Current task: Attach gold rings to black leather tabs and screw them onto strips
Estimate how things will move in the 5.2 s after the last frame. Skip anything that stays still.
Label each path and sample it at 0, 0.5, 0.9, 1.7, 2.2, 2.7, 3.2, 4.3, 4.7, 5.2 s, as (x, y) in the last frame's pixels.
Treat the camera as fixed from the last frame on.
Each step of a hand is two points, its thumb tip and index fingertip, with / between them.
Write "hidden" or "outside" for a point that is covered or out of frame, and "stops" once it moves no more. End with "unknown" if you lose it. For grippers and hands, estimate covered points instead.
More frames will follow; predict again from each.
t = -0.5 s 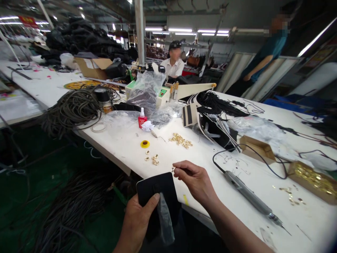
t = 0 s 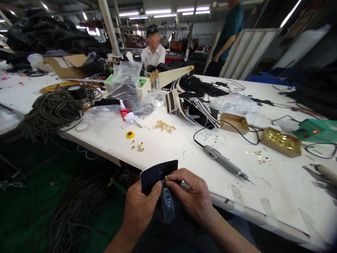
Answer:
beige and black striped leather panel: (160, 188) (184, 196) (193, 198) (194, 194) (205, 193) (226, 228) (215, 208) (199, 202) (204, 206) (204, 204)
gold ring fitting: (166, 179) (194, 191) (202, 195) (204, 189) (202, 184) hidden hidden hidden hidden hidden
left hand: (162, 180)/(161, 177) (188, 194)/(187, 199) (197, 200)/(199, 199) (202, 208)/(198, 189) (220, 232)/(200, 188) (213, 184)/(195, 162) (214, 178)/(204, 164) (202, 172)/(198, 157) (202, 174)/(206, 166) (204, 177)/(206, 171)
right hand: (168, 182)/(167, 181) (196, 195)/(195, 195) (205, 200)/(203, 197) (210, 199)/(208, 192) (208, 200)/(207, 184) (231, 193)/(219, 190) (221, 180)/(221, 187) (210, 173)/(209, 176) (210, 176)/(208, 178) (208, 175)/(209, 178)

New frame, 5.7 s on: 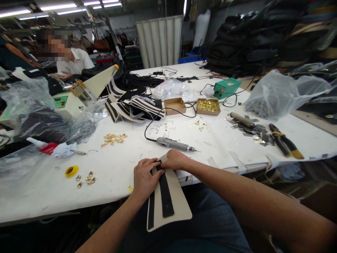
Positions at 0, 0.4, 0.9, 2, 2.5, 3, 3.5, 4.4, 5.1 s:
beige and black striped leather panel: (166, 195) (166, 194) (165, 186) (164, 186) (166, 192) (167, 196) (168, 197) (169, 195) (168, 194)
right hand: (161, 167)/(165, 169) (166, 165)/(168, 157) (218, 136)/(216, 135) (209, 129)/(209, 132) (178, 151)/(180, 154) (158, 166)/(159, 169) (157, 165)/(159, 168) (157, 167)/(159, 167) (173, 149)/(173, 143)

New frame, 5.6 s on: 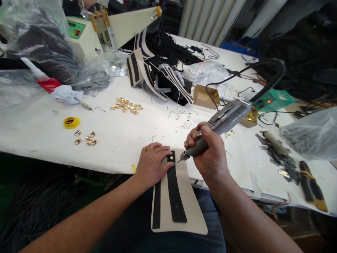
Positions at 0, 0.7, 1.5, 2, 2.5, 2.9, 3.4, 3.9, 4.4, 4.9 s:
beige and black striped leather panel: (176, 193) (176, 197) (178, 197) (177, 195) (177, 194) (174, 190) (184, 189) (168, 196) (137, 218) (106, 226)
grey corded electric screwdriver: (216, 128) (202, 134) (197, 140) (197, 140) (199, 136) (195, 138) (192, 136) (192, 146) stops
left hand: (171, 162)/(172, 154) (171, 163)/(171, 153) (171, 160)/(172, 155) (172, 161)/(172, 154) (172, 163)/(173, 155) (173, 164)/(173, 155) (174, 167)/(170, 155) (145, 193)/(134, 177) (119, 220)/(100, 195) (104, 227)/(104, 227)
right hand: (203, 127)/(200, 131) (174, 137)/(180, 142) (169, 147)/(176, 148) (171, 146)/(176, 149) (173, 141)/(179, 148) (173, 146)/(178, 150) (190, 142)/(192, 136) (216, 178)/(207, 164) (165, 222)/(146, 225) (91, 155)/(88, 155)

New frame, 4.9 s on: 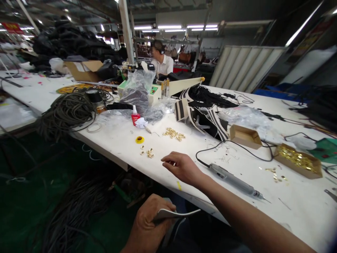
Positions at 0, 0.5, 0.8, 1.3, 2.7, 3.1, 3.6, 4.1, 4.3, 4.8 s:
beige and black striped leather panel: (176, 216) (166, 208) (167, 209) (195, 235) outside (228, 238) (210, 231) (206, 219) (205, 219) (202, 221)
gold ring fitting: hidden (152, 157) (162, 169) (198, 219) (223, 243) (226, 232) hidden hidden hidden hidden
small gold screw: hidden hidden hidden hidden hidden hidden (205, 250) (201, 229) (201, 229) (196, 229)
left hand: (175, 217)/(175, 217) (164, 210)/(166, 210) (159, 210)/(166, 212) (187, 235)/(193, 232) (205, 245)/outside (216, 233)/(227, 236) (227, 202)/(221, 195) (218, 194)/(216, 190) (216, 193)/(215, 189) (214, 195)/(217, 189)
right hand: (165, 164)/(161, 164) (155, 157)/(155, 157) (160, 160)/(159, 161) (201, 221)/(198, 221) (227, 245)/(224, 246) (238, 252)/(226, 235) (229, 199)/(235, 208) (223, 194)/(227, 199) (223, 194)/(228, 199) (220, 194)/(223, 199)

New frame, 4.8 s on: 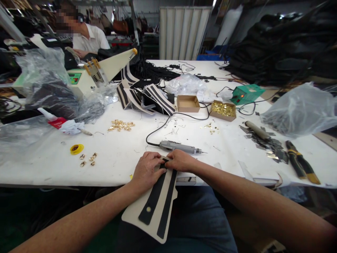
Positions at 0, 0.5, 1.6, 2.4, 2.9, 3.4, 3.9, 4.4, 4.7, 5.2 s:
beige and black striped leather panel: (153, 199) (161, 193) (164, 181) (156, 197) stops
small gold screw: (148, 209) hidden hidden (152, 210) (153, 209) stops
small gold screw: hidden hidden hidden hidden (211, 133) (161, 161) (161, 161) (162, 162) (163, 166) (163, 165)
right hand: (167, 166)/(170, 169) (170, 166)/(172, 156) (224, 134)/(220, 133) (220, 135)/(219, 137) (210, 136)/(210, 138) (163, 162)/(163, 166) (163, 164)/(163, 167) (163, 165)/(164, 165) (163, 161)/(164, 165) (175, 148)/(176, 144)

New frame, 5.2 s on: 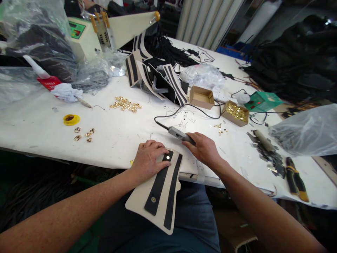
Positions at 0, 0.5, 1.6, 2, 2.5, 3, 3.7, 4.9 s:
beige and black striped leather panel: (157, 190) (157, 192) (157, 194) (158, 194) (157, 193) (159, 189) (160, 189) (172, 196)
grey corded electric screwdriver: (185, 138) (204, 129) (192, 137) (188, 136) (186, 139) (187, 142) (205, 148) (205, 148)
left hand: (169, 162)/(168, 154) (169, 162)/(170, 153) (168, 160)/(168, 154) (168, 161)/(168, 154) (168, 161)/(167, 156) (168, 163)/(168, 154) (169, 164)/(165, 159) (166, 184)/(169, 173)
right hand: (185, 142)/(185, 138) (181, 130)/(184, 135) (166, 142)/(172, 147) (165, 141)/(171, 145) (165, 144)/(171, 149) (171, 140)/(171, 144) (186, 166)/(188, 163) (178, 184)/(181, 185)

